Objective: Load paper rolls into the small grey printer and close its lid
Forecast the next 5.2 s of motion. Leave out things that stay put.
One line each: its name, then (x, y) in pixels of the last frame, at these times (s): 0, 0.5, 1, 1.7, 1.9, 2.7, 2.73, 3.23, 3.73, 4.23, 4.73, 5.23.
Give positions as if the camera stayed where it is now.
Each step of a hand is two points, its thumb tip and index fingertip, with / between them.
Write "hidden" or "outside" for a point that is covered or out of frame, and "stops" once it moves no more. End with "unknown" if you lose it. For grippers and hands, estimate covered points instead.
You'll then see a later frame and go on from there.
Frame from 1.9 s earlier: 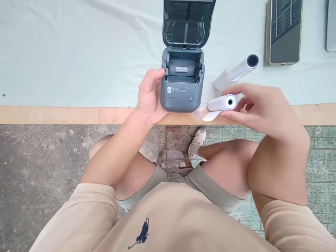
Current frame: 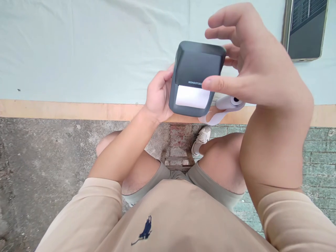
paper roll with wide black core: (193, 96) (199, 77) (211, 77) (238, 75) stops
paper roll with narrow core: (230, 103) (230, 103) (230, 103) (239, 101) (214, 85) (199, 70) (200, 70) (201, 71) (201, 76) (192, 103) (195, 100) (194, 70)
left hand: (175, 67)/(193, 62) (180, 66)/(196, 61) (175, 63)/(196, 65) (182, 67)/(200, 61) unknown
right hand: (202, 84)/(201, 34) (204, 78)/(202, 72) unknown

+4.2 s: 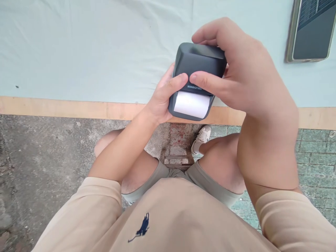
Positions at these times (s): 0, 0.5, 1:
paper roll with narrow core: (192, 104) (196, 100) (195, 70)
left hand: (183, 69)/(199, 73) (176, 72)/(190, 62) (167, 62)/(182, 65)
right hand: (197, 78)/(192, 48) (209, 78)/(199, 53) (253, 0)/(215, 17)

